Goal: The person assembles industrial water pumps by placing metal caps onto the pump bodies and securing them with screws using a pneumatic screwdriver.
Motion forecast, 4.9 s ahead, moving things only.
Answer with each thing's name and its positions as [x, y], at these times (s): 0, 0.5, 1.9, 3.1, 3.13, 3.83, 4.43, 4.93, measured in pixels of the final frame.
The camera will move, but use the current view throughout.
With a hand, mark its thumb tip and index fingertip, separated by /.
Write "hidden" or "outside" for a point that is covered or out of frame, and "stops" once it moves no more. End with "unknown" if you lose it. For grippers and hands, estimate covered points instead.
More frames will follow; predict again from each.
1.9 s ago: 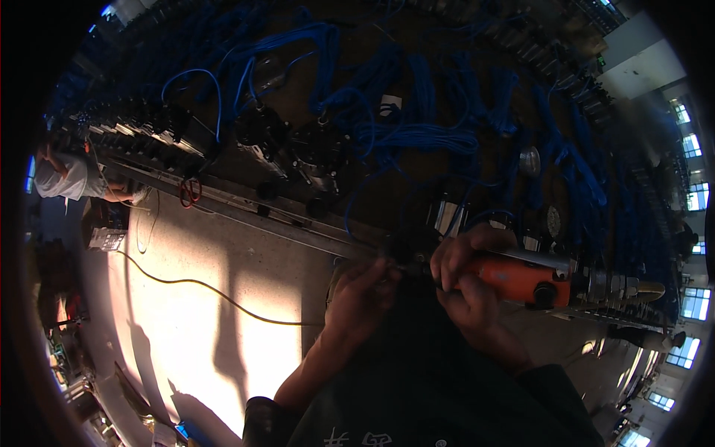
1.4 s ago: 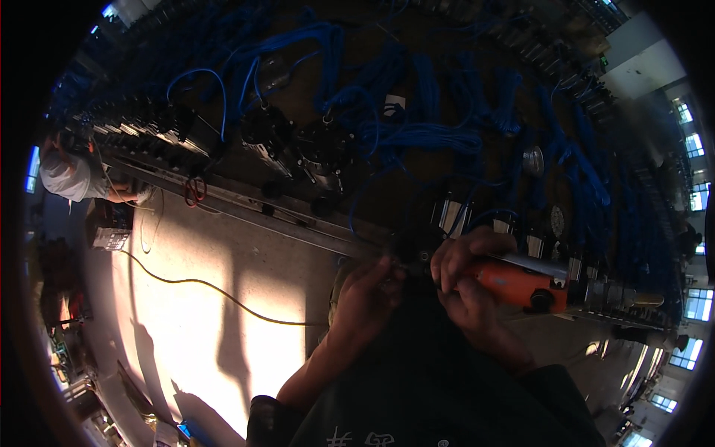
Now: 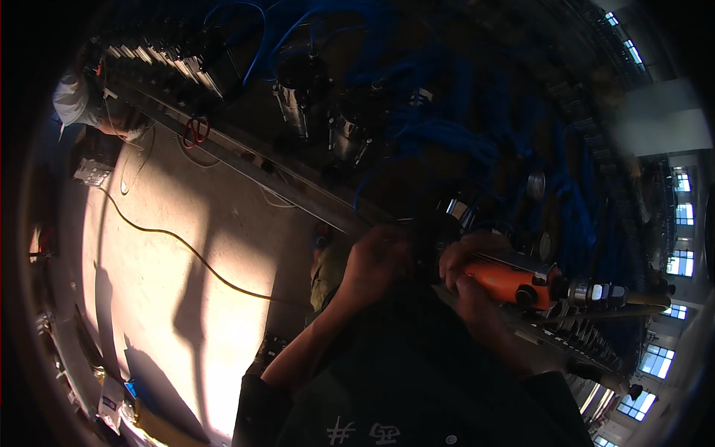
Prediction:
orange pneumatic screwdriver: [508, 282] [571, 261] [512, 223] [581, 279] [582, 279] [553, 325] [523, 318] [547, 322]
left hand: [404, 246]/[405, 240] [432, 226]/[432, 237] [413, 197]/[415, 194] [458, 217]/[458, 216] [461, 219]/[461, 219] [473, 277]/[478, 275] [469, 238]/[474, 239] [438, 235]/[438, 246]
right hand: [455, 270]/[461, 258] [538, 253]/[554, 209] [467, 213]/[478, 191] [558, 260]/[574, 240] [559, 260]/[576, 239] [534, 307]/[552, 295] [505, 298]/[520, 289] [524, 305]/[539, 289]

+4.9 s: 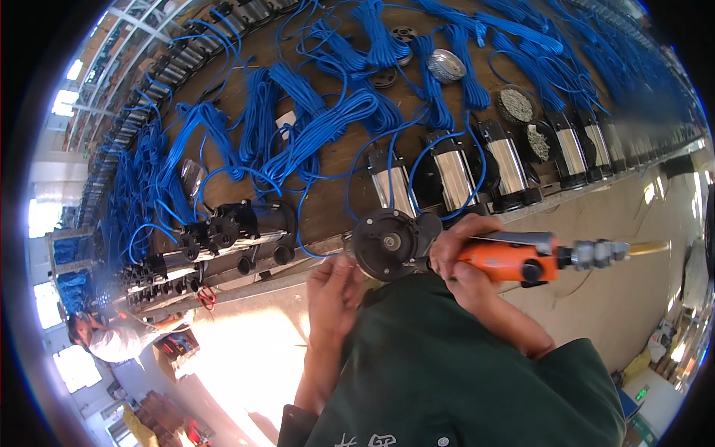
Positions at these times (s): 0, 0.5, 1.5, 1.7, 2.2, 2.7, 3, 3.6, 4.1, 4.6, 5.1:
orange pneumatic screwdriver: [508, 259] [505, 255] [431, 235] [425, 237] [490, 245] [540, 234] [519, 217] [481, 214] [548, 266] [556, 296] [570, 256]
round slotted metal cap: [446, 65] [446, 65] [446, 65] [446, 65] [446, 65] [446, 65] [446, 65] [446, 65] [446, 65] [446, 65] [469, 71]
left hand: [340, 257]/[351, 263] [369, 277]/[377, 277] [333, 239]/[342, 241] [334, 251]/[338, 245] [331, 252]/[345, 254] [385, 230]/[391, 240] [410, 247]/[415, 230] [334, 216]/[342, 204] [428, 106]/[436, 103] [507, 90]/[506, 86] [449, 83]/[454, 65]
right hand: [453, 267]/[462, 231] [460, 272]/[462, 231] [383, 249]/[381, 222] [377, 251]/[375, 226] [433, 259]/[437, 211] [493, 243]/[497, 200] [479, 219]/[487, 190] [436, 222]/[442, 203] [516, 250]/[520, 237] [539, 283]/[550, 274] [551, 248]/[558, 236]

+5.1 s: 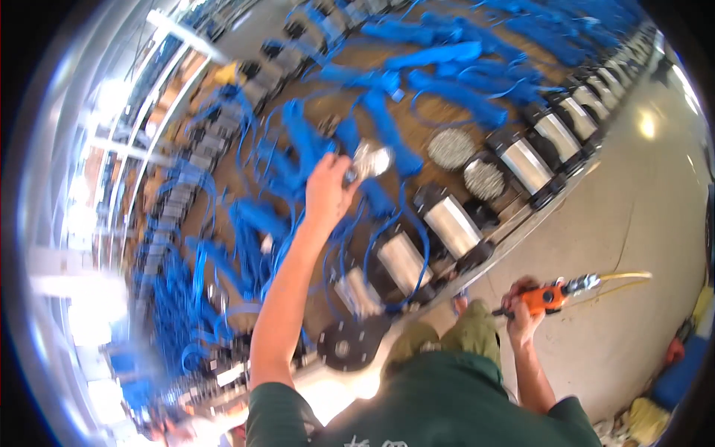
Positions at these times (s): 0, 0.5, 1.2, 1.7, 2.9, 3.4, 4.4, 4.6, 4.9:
orange pneumatic screwdriver: [542, 298] [482, 300] [500, 322] [533, 338] [558, 325] [562, 320] [369, 406] [357, 405] [371, 399]
round slotted metal cap: [370, 161] [341, 352] [347, 346] [354, 345] stops
left hand: [357, 184]/[351, 167] [336, 360]/[308, 338] [363, 374]/[339, 333] [487, 183]/[492, 178] [475, 159]/[476, 163] [480, 176]/[477, 173] [295, 354]/[306, 357] [293, 357]/[304, 358] [309, 351]/[318, 351]
right hand: [516, 299]/[524, 282] [454, 310]/[456, 293] [471, 330]/[475, 311] [507, 336]/[518, 320] [540, 321]/[547, 309] [544, 317]/[551, 304] [336, 401]/[332, 372] [326, 399]/[317, 373] [336, 402]/[334, 369]

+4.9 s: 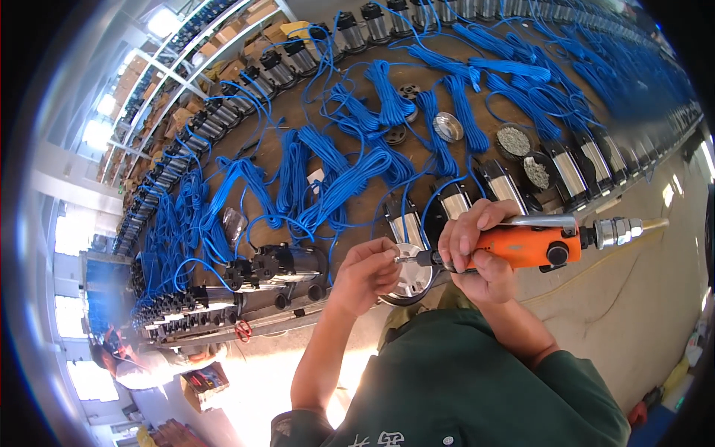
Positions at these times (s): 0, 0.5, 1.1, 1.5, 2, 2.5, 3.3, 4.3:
orange pneumatic screwdriver: [525, 245] [498, 226] [467, 221] [467, 220] [463, 223] [473, 241] [454, 247] [447, 235]
small steel screw: [400, 259] [420, 253] hidden hidden hidden hidden hidden hidden
small steel screw: hidden hidden hidden hidden hidden [348, 284] [374, 279] [388, 261]
left hand: [390, 252]/[398, 255] [409, 255]/[418, 249] [392, 281]/[374, 267] [390, 281]/[374, 265] [395, 282]/[376, 264] [346, 290]/[351, 276] [361, 279]/[374, 273] [380, 271]/[385, 260]
right hand: [481, 257]/[487, 219] [458, 233]/[466, 212] [430, 234]/[430, 216] [430, 233]/[429, 220] [429, 237]/[431, 217] [433, 253]/[440, 222] [415, 264]/[416, 231] [409, 248]/[414, 222]

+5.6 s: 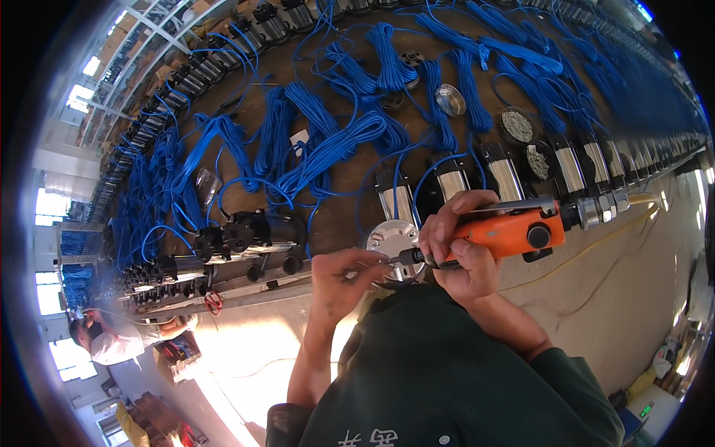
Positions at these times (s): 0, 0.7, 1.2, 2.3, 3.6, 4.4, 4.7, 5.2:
orange pneumatic screwdriver: [508, 230] [491, 254] [476, 264] [553, 187] stops
steel and black water pump: [394, 256] [394, 256] [400, 253] [356, 248] [299, 221] stops
steel and black water pump: [395, 200] [395, 200] [395, 200] [395, 200] [385, 222] [468, 273] [441, 262] [438, 254]
round slotted metal cap: [394, 250] [394, 250] [399, 250] [343, 257] hidden hidden hidden hidden
small steel screw: [387, 261] [405, 271] hidden hidden hidden hidden hidden hidden
left hand: [381, 265]/[380, 256] [410, 276]/[399, 249] [416, 278]/[378, 227] [380, 281]/[347, 233] [355, 256]/[374, 254] [376, 235]/[384, 237] [378, 259]/[386, 261] [423, 211]/[413, 210]
right hand: [461, 246]/[460, 205] [443, 267]/[449, 242] [422, 275]/[426, 253] [436, 237]/[406, 264] [391, 253]/[393, 239] [525, 254]/[509, 255] [474, 238]/[466, 239] [472, 227]/[467, 229]

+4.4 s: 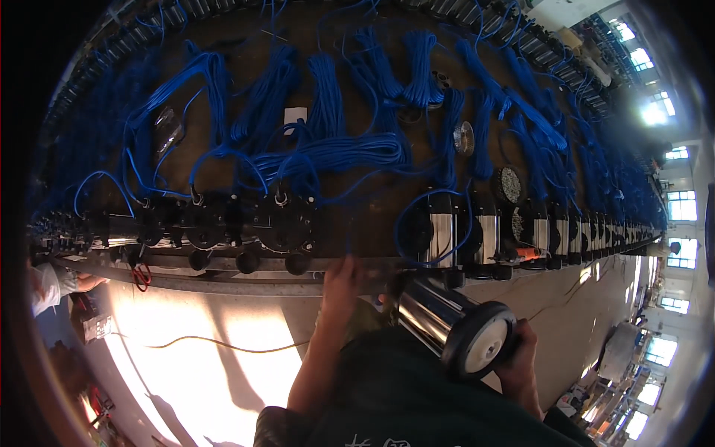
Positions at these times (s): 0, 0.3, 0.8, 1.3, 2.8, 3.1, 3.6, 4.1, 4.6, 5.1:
steel and black water pump: [449, 322] [415, 300] [419, 295] [422, 293] [450, 304] [454, 304] [491, 308] [501, 309] stops
black pump cover plate: [414, 231] [414, 231] [410, 230] [414, 218] [458, 296] [465, 299] [509, 308] [522, 311] stops
handful of small screws: hidden hidden hidden hidden hidden hidden hidden [501, 181] [534, 200] [525, 267]
left hand: [350, 253]/[358, 258] [344, 277]/[350, 280] [412, 245]/[398, 240] [401, 216]/[407, 214] [442, 321]/[442, 285] [440, 322]/[439, 287] [448, 326]/[429, 281] [385, 300]/[382, 293] [508, 228]/[511, 238] [525, 242]/[537, 251]
right hand: [510, 320]/[495, 317] [458, 288]/[450, 287] [461, 278]/[453, 277] [465, 295]/[468, 280] [463, 294]/[461, 279] [460, 294]/[458, 280] [512, 197]/[513, 193] [501, 186]/[503, 184] [537, 204]/[536, 200] [524, 257]/[517, 262]

